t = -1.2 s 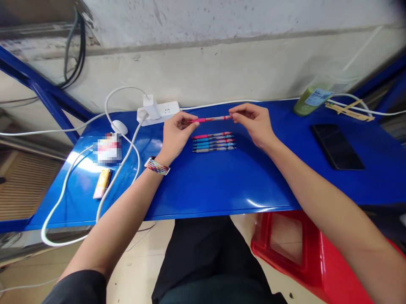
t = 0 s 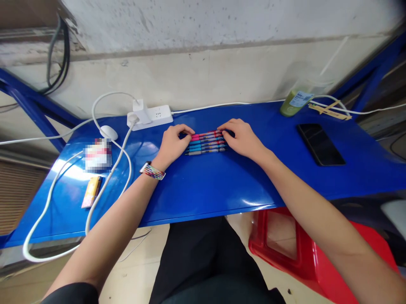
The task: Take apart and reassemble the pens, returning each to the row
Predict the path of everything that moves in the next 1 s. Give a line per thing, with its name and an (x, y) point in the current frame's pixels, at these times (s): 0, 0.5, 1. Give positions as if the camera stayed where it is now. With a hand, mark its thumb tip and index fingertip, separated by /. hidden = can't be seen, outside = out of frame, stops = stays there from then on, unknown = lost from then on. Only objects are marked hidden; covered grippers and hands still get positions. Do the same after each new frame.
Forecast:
left hand: (187, 138)/(195, 135) (189, 137)/(195, 136) (196, 131)/(198, 128)
right hand: (223, 132)/(215, 133) (222, 134)/(214, 136) (215, 131)/(208, 126)

